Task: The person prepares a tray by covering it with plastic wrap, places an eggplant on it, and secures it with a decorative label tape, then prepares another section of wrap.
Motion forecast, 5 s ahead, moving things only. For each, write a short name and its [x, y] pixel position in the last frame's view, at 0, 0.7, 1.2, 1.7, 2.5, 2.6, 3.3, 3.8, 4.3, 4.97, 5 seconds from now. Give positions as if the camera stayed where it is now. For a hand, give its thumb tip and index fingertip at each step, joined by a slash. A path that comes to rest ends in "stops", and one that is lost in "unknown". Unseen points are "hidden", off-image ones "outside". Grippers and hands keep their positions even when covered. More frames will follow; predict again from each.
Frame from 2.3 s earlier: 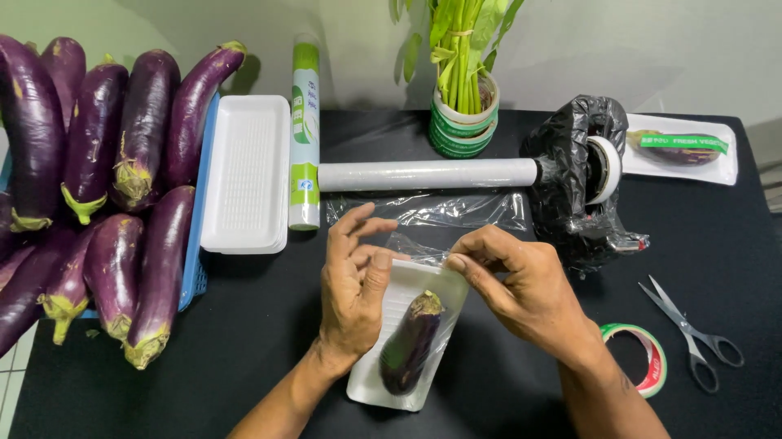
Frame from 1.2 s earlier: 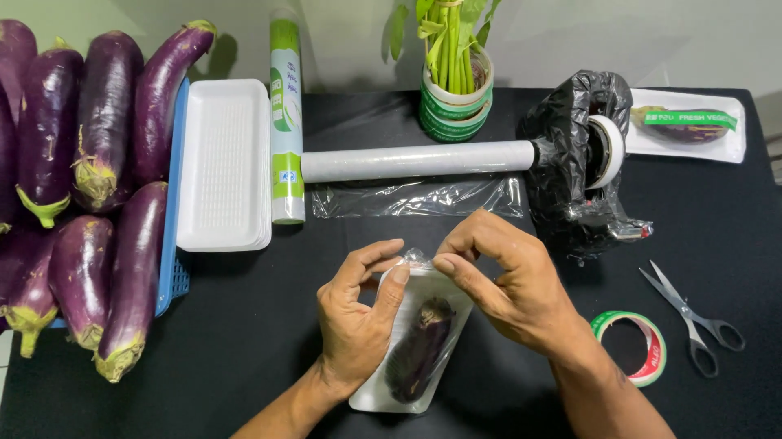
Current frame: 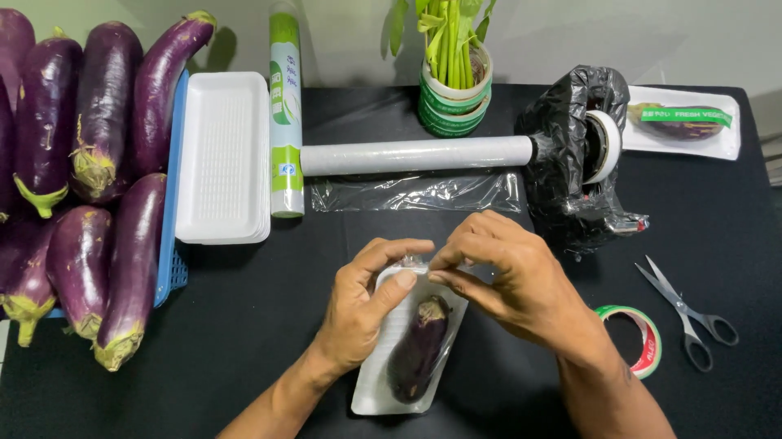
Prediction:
white foam tray with plastic-wrapped eggplant: [409, 340] [407, 337] [408, 340] [409, 344] [425, 363] [426, 365] [430, 366] [418, 364] [400, 360] [384, 345] [384, 345]
left hand: [411, 274]/[428, 249] [384, 249]/[394, 247] [384, 251]/[392, 240] [404, 255]/[424, 271] [415, 292]/[423, 231] [414, 298]/[420, 233] [398, 324]/[401, 280] [391, 292]/[406, 273] [362, 272]/[388, 271] [350, 254]/[371, 278] [351, 253]/[370, 278]
right hand: [429, 276]/[437, 275] [452, 259]/[457, 260] [428, 270]/[435, 266] [423, 269]/[426, 267] [422, 278]/[441, 291] [420, 281]/[439, 292] [410, 285]/[425, 299] [396, 289]/[394, 300] [376, 277]/[373, 289] [409, 273]/[418, 296] [409, 269]/[434, 305]

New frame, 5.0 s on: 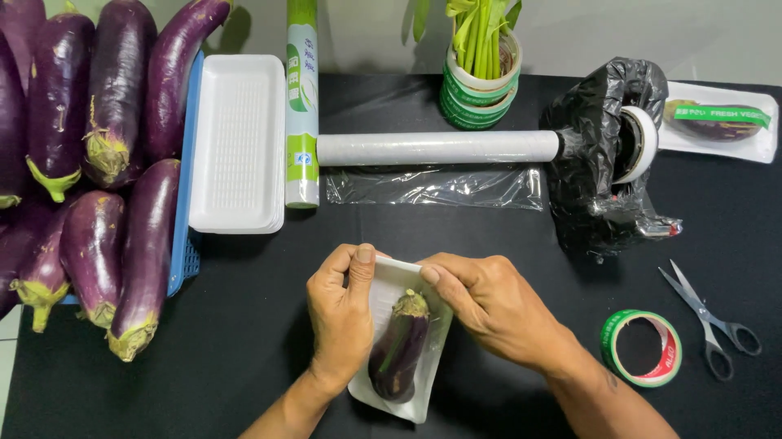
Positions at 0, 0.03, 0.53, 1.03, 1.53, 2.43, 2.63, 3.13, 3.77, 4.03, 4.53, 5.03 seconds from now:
white foam tray with plastic-wrapped eggplant: [398, 341] [398, 341] [410, 323] [418, 330] [420, 334] [421, 334] [422, 335] [444, 385] [480, 432] [480, 433] outside [476, 434]
left hand: [366, 247]/[385, 272] [366, 246]/[385, 273] [420, 311]/[384, 220] [434, 294]/[388, 237] [430, 294]/[392, 241] [431, 294]/[394, 242] [431, 295]/[396, 243] [421, 288]/[433, 304] [470, 355]/[471, 366] [471, 358]/[469, 373] [486, 375]/[485, 383] [496, 362]/[486, 369]
right hand: [426, 269]/[434, 293] [426, 265]/[450, 302] [427, 238]/[465, 266] [420, 235]/[465, 257] [711, 204]/[704, 183] [645, 241]/[637, 247] [654, 234]/[644, 250] [541, 326]/[543, 354] [500, 409]/[532, 426] [566, 394]/[571, 415] outside [491, 431]/[481, 421]

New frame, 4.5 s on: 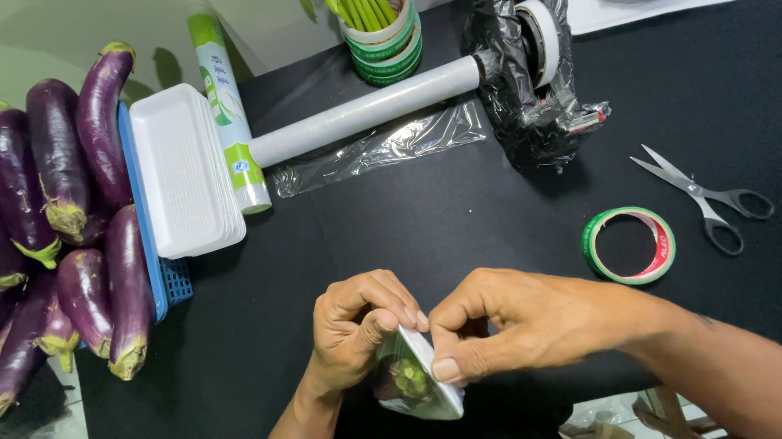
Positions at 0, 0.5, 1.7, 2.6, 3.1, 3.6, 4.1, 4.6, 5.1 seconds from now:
white foam tray with plastic-wrapped eggplant: [415, 376] [421, 371] [412, 317] [415, 313] [449, 379] [473, 388] [418, 370] [366, 268] [380, 266]
left hand: [392, 317]/[413, 324] [406, 303]/[416, 312] [423, 287]/[393, 240] [422, 285]/[393, 239] [400, 308]/[434, 320] [420, 339]/[425, 317] [357, 292]/[393, 300] [266, 253]/[300, 241] [409, 285]/[376, 228]
right hand: [430, 378]/[476, 381] [434, 367]/[445, 361] [575, 91]/[568, 119] [582, 131]/[591, 150] [467, 288]/[481, 306] [443, 346]/[467, 348] [429, 362]/[440, 342] [437, 246]/[417, 247] [404, 280]/[397, 222]

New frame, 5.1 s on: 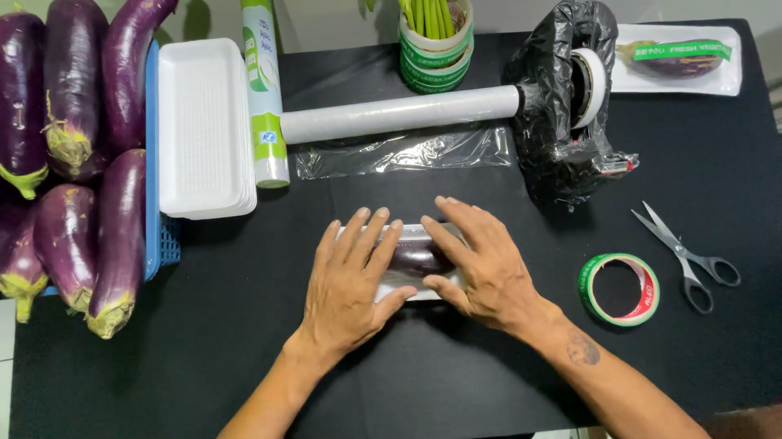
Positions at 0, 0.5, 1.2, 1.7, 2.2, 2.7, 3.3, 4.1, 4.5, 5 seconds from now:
green printed label tape roll: [618, 290] [618, 290] [485, 198] [439, 161] [425, 119] [401, 128] [403, 137] stops
left hand: [419, 287]/[400, 224] [420, 289]/[401, 222] [506, 291]/[485, 111] [447, 225]/[446, 88] [398, 181]/[389, 54] [378, 144]/[408, 70] [383, 164]/[417, 62] [442, 191]/[392, 69] stops
right hand: [420, 280]/[422, 222] [420, 280]/[430, 218] [526, 244]/[500, 230] [473, 161]/[451, 158] [439, 191]/[424, 164] [393, 175]/[395, 190] [394, 190]/[383, 187] [443, 189]/[454, 160] [440, 195]/[454, 158] [442, 189]/[455, 168]

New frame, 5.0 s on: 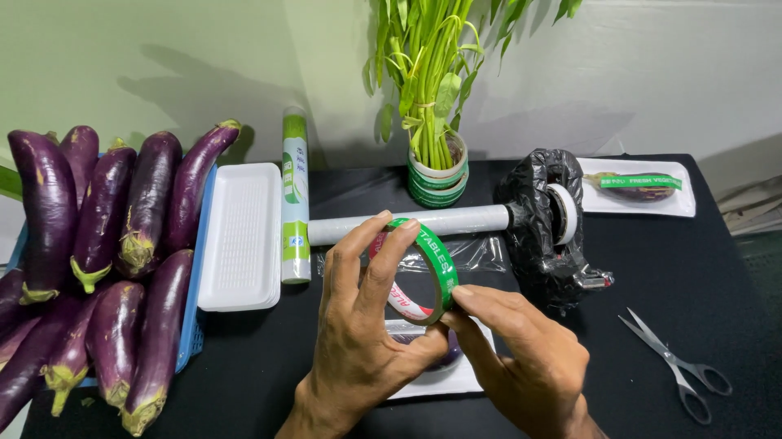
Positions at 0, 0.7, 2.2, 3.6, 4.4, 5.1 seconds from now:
green printed label tape roll: [414, 271] [417, 271] [411, 270] [410, 273] [415, 303] [438, 324]
left hand: [447, 309]/[413, 229] [448, 313]/[415, 229] [436, 315]/[411, 227] [427, 322]/[410, 230] [437, 350]/[428, 251] [457, 381]/[452, 267]
right hand: [449, 311]/[460, 298] [452, 313]/[458, 315] [448, 314]/[446, 310] [444, 314]/[449, 311] [457, 307]/[464, 312] [491, 319]/[476, 308]

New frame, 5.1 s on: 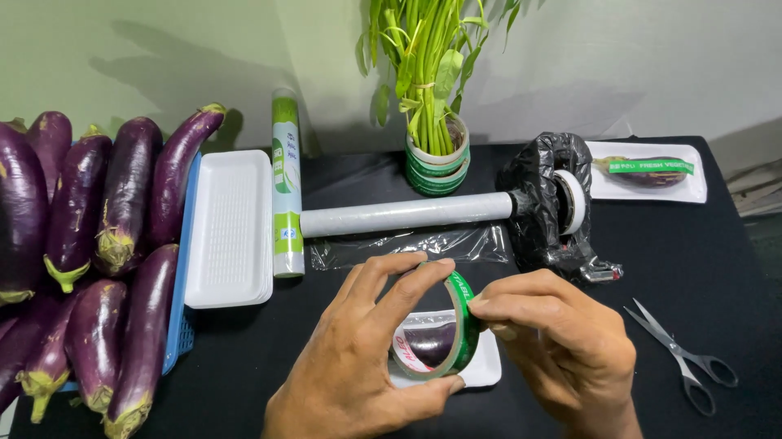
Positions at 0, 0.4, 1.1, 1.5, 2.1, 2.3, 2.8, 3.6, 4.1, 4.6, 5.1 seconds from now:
green printed label tape roll: [434, 326] [417, 309] [426, 320] [417, 299] [423, 320] [428, 325] [436, 332] [441, 334] [439, 334] [448, 323] [451, 332]
left hand: [454, 384]/[450, 264] [446, 355]/[428, 248] [449, 370]/[441, 261] [443, 347]/[426, 240] [451, 367]/[434, 262] [454, 394]/[449, 256] [442, 388]/[465, 283] [436, 390]/[465, 287] [437, 384]/[466, 294] [448, 368]/[456, 292] [444, 378]/[475, 290]
right hand: [492, 322]/[475, 309] [462, 323]/[461, 320] [469, 332]/[481, 335] [459, 318]/[459, 298] [463, 320]/[476, 327] [465, 315]/[478, 329] [512, 310]/[491, 329] [518, 317]/[538, 303] [548, 326]/[564, 330] [606, 348]/[619, 349] [612, 326]/[630, 322]

